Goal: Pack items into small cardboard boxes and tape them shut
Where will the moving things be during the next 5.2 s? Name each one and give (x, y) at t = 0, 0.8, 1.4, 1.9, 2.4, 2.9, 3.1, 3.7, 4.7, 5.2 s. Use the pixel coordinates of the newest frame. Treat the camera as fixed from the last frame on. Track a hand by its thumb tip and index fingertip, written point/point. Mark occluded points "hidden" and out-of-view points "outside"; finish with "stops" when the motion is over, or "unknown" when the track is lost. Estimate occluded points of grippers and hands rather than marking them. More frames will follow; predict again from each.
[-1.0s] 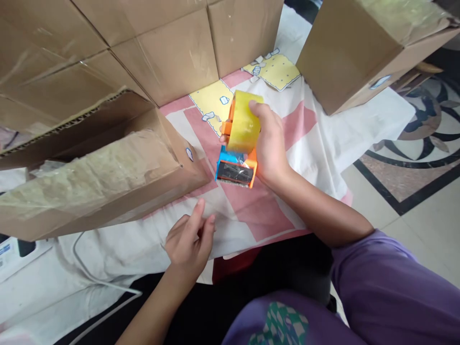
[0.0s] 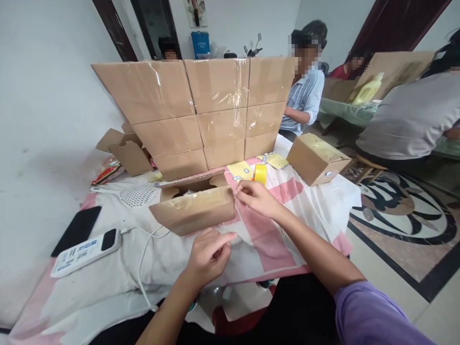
small cardboard box with tape-covered flaps: (194, 204) (194, 204) (194, 204) (199, 210) (201, 209) (202, 210) (200, 210) (191, 210) (197, 201) (196, 201)
strip of clear tape: (236, 215) (206, 258) (162, 203) (174, 211) (177, 199) (178, 199) (180, 198) hidden hidden hidden
left hand: (226, 242)/(237, 236) (202, 267)/(210, 274) (160, 218)/(153, 205) (165, 205)/(165, 188) (175, 207)/(170, 193) (170, 202)/(161, 188) (167, 203)/(163, 189) (168, 210)/(173, 200) (187, 212)/(174, 200) (187, 212)/(173, 200)
right hand: (231, 196)/(239, 201) (195, 255)/(194, 245) (165, 192)/(152, 184) (152, 209)/(145, 194) (169, 189)/(164, 179) (169, 191)/(163, 183) (169, 190)/(163, 180) (276, 159)/(275, 157) unknown

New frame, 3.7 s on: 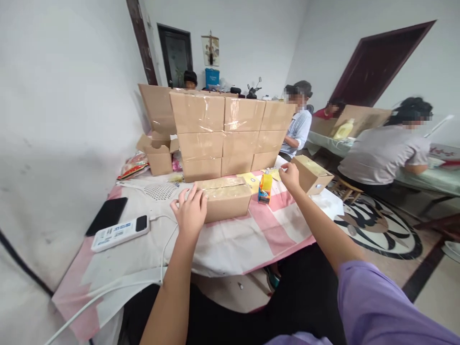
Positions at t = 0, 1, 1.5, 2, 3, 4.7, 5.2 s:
small cardboard box with tape-covered flaps: (221, 199) (226, 194) (226, 194) (227, 193) (227, 191) (278, 178) (278, 178)
small white sticker label: hidden hidden hidden hidden (246, 174) (279, 158) (287, 157)
left hand: (206, 197)/(208, 191) (217, 201)/(207, 192) stops

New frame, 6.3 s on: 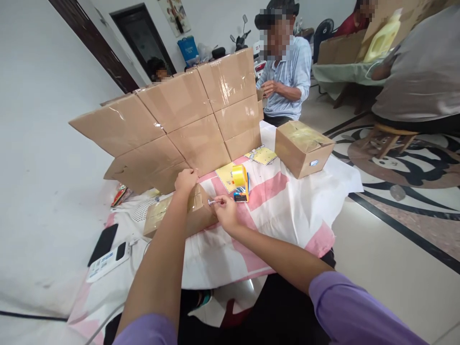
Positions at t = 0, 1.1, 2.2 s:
left hand: (197, 170)/(198, 177) (200, 174)/(199, 179) (179, 126)/(186, 127)
right hand: (216, 203)/(213, 201) (200, 214)/(200, 204) (180, 229)/(193, 167)

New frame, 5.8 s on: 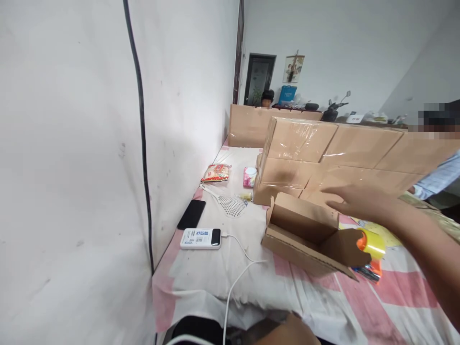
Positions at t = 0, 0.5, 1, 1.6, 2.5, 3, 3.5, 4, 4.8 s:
orange and blue tape dispenser with yellow roll: (371, 255) (371, 255) (371, 255) (371, 255) (371, 255) (371, 255) (371, 255) (369, 250) (387, 287)
small cardboard box with notched flaps: (305, 238) (305, 238) (305, 238) (305, 238) (315, 243) (323, 248) (310, 247) (318, 258) (324, 260)
red and white snack packet: (216, 173) (225, 162) (236, 147) (305, 236) (300, 227) (300, 227) (300, 227) hidden hidden

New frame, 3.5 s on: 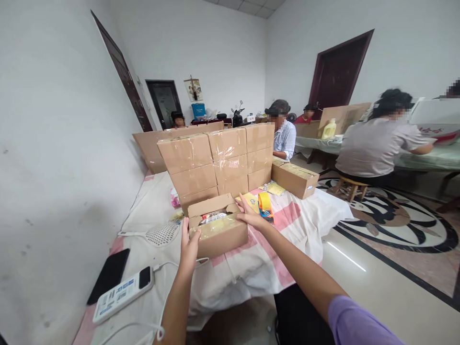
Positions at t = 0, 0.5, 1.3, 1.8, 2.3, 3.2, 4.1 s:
orange and blue tape dispenser with yellow roll: (265, 206) (262, 204) (268, 221) (260, 243) (269, 227) (303, 260) (267, 218)
strip of clear tape: hidden hidden hidden hidden (260, 269) (261, 272) (248, 244)
right hand: (234, 217)/(235, 195) (256, 206)/(255, 199) (270, 213)/(266, 212) (264, 236)/(263, 247) (278, 211)/(269, 217) (330, 236)/(307, 252) (257, 236)/(259, 231)

